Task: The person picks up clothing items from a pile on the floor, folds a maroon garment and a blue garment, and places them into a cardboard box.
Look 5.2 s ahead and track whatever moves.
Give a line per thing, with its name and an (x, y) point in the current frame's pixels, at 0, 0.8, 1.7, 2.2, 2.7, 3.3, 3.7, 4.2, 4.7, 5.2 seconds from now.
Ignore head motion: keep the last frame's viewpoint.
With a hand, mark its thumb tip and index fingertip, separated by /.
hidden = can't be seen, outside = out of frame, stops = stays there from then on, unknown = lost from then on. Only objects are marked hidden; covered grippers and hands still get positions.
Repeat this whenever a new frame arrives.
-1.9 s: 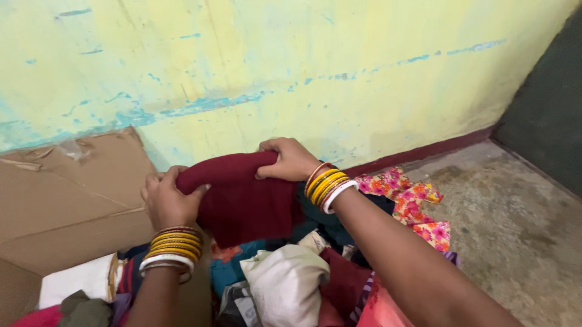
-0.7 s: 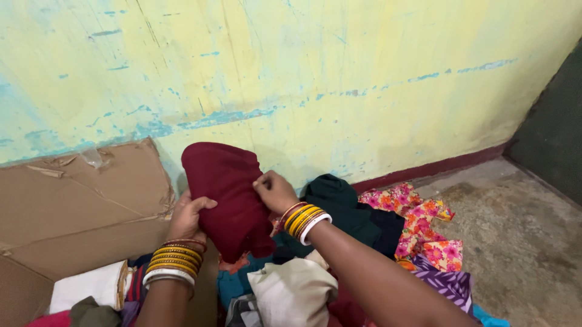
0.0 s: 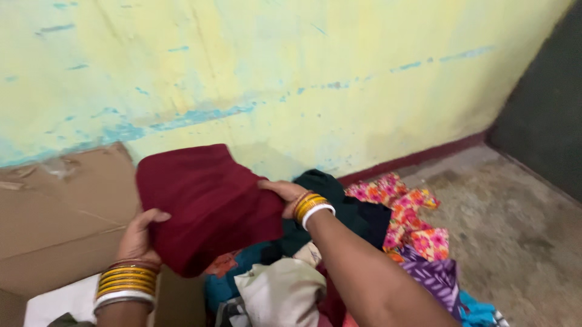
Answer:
maroon garment: (207, 207) (237, 222) (246, 226) (217, 220) (227, 221) (176, 201) (170, 186) (156, 178) (170, 172) (193, 205)
left hand: (165, 215)/(170, 195) (181, 188)/(210, 188) (226, 223)/(227, 221) (204, 219)/(215, 222) (216, 219)/(217, 221) (171, 189)/(200, 194) (146, 190)/(162, 196) (148, 194)/(157, 186) (162, 198)/(164, 184) (139, 196)/(162, 192)
right hand: (258, 180)/(246, 188) (235, 194)/(220, 179) (231, 196)/(220, 183) (223, 213)/(221, 187) (222, 200)/(229, 175) (195, 218)/(178, 205) (167, 249)/(143, 221) (193, 184)/(213, 184) (208, 169)/(201, 169) (219, 190)/(213, 175)

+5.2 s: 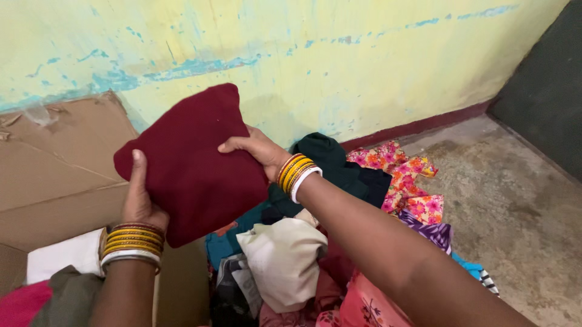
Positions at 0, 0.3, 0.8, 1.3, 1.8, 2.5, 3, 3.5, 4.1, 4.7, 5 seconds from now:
maroon garment: (195, 163) (192, 166) (209, 161) (183, 157) (177, 160) (79, 211) (62, 264) (31, 307) (17, 319) (37, 298) (37, 298)
left hand: (138, 151)/(161, 149) (129, 157)/(159, 148) (175, 162)/(192, 164) (159, 155)/(162, 146) (152, 162)/(148, 154) (25, 218)/(25, 209) (19, 275)/(23, 276) (2, 325)/outside (10, 326)/outside (96, 311)/(18, 311) (101, 310)/(34, 308)
right hand: (224, 148)/(216, 133) (225, 144)/(213, 136) (236, 134)/(226, 135) (223, 148)/(214, 138) (216, 157)/(206, 143) (110, 205)/(105, 199) (82, 240)/(78, 241) (45, 264)/(42, 266) (12, 289)/outside (44, 318)/(18, 302) (52, 314)/(31, 296)

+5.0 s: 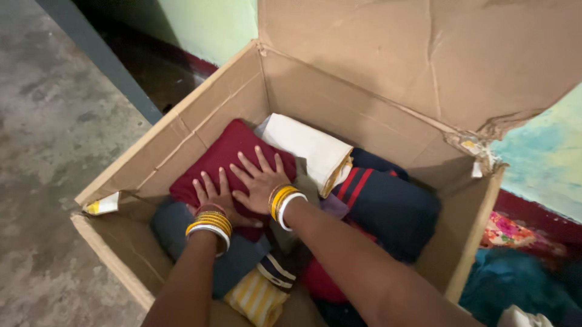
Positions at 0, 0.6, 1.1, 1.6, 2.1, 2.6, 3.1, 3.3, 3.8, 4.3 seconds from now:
teal blue garment: (505, 282) (505, 282) (505, 282) (505, 282) (463, 264) (481, 281) outside outside outside outside
left hand: (263, 225)/(226, 172) (269, 225)/(239, 174) (377, 226)/(357, 151) (477, 279)/(487, 216) (435, 279)/(434, 247) (458, 281)/(456, 255) (530, 240)/(515, 220) outside/(569, 177) outside outside/(572, 176)
right hand: (236, 196)/(233, 164) (278, 221)/(280, 191) (453, 274)/(415, 215) (531, 252)/(522, 224) (468, 280)/(465, 262) (510, 276)/(504, 266) outside outside outside outside

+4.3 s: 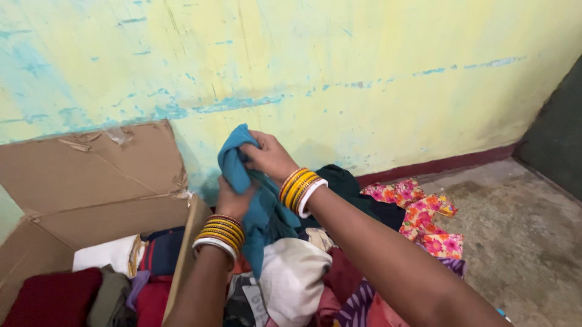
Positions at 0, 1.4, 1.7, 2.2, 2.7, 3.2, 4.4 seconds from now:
teal blue garment: (253, 195) (245, 199) (246, 210) (237, 194) (255, 210) (245, 198) (260, 226)
left hand: (264, 192)/(222, 174) (214, 165)/(217, 160) (227, 164)/(234, 165) (186, 162)/(200, 157) (232, 172)/(231, 166) (191, 155)/(194, 148) (246, 173)/(247, 169)
right hand: (242, 145)/(234, 141) (242, 167)/(237, 137) (246, 188)/(248, 161) (259, 159)/(264, 153) (237, 170)/(233, 164) (269, 185)/(264, 175) (243, 169)/(244, 168)

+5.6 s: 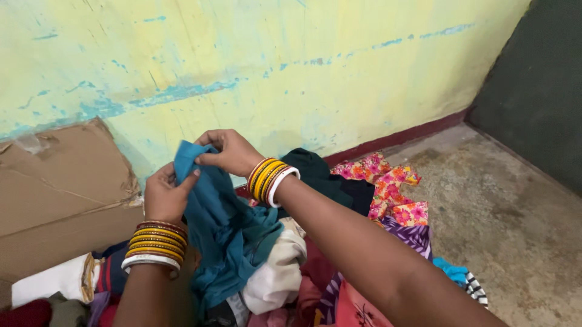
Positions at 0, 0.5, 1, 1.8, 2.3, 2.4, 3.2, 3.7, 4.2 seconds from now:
teal blue garment: (226, 232) (224, 229) (211, 223) (221, 222) (211, 215) (217, 220) (220, 228) (227, 225) (234, 231)
left hand: (197, 171)/(196, 164) (180, 160)/(184, 156) (127, 165)/(132, 159) (163, 159)/(157, 155) (115, 167)/(119, 166) (136, 167)/(131, 169) (195, 177)/(195, 177) (180, 193)/(178, 187) (209, 175)/(207, 185)
right hand: (197, 160)/(191, 151) (210, 176)/(205, 174) (224, 161)/(226, 158) (213, 182)/(209, 170) (261, 166)/(258, 158) (252, 160)/(252, 155) (222, 162)/(220, 147) (255, 146)/(266, 148) (228, 174)/(227, 161)

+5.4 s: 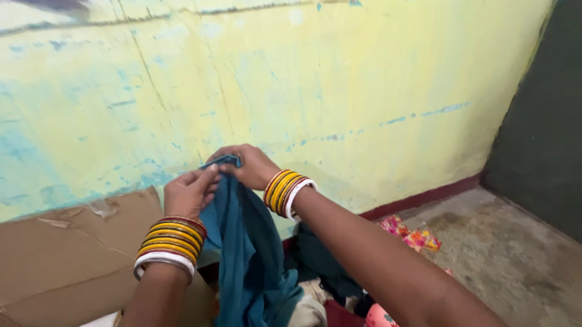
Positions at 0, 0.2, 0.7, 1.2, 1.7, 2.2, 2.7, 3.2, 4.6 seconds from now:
teal blue garment: (250, 247) (227, 235) (232, 211) (223, 215) (235, 220) (236, 249) (216, 245) (218, 245) (205, 258)
left hand: (213, 168)/(215, 175) (205, 169)/(192, 162) (158, 181)/(156, 179) (137, 169)/(155, 165) (159, 194)/(139, 211) (227, 179)/(221, 164) (205, 151)/(197, 155) (194, 147)/(183, 150) (112, 187)/(110, 182)
right hand: (221, 169)/(211, 161) (209, 148)/(200, 143) (247, 114)/(243, 108) (258, 121)/(254, 118) (258, 127)/(260, 117) (204, 155)/(196, 147) (226, 213)/(221, 212) (248, 203)/(244, 212) (228, 205)/(234, 199)

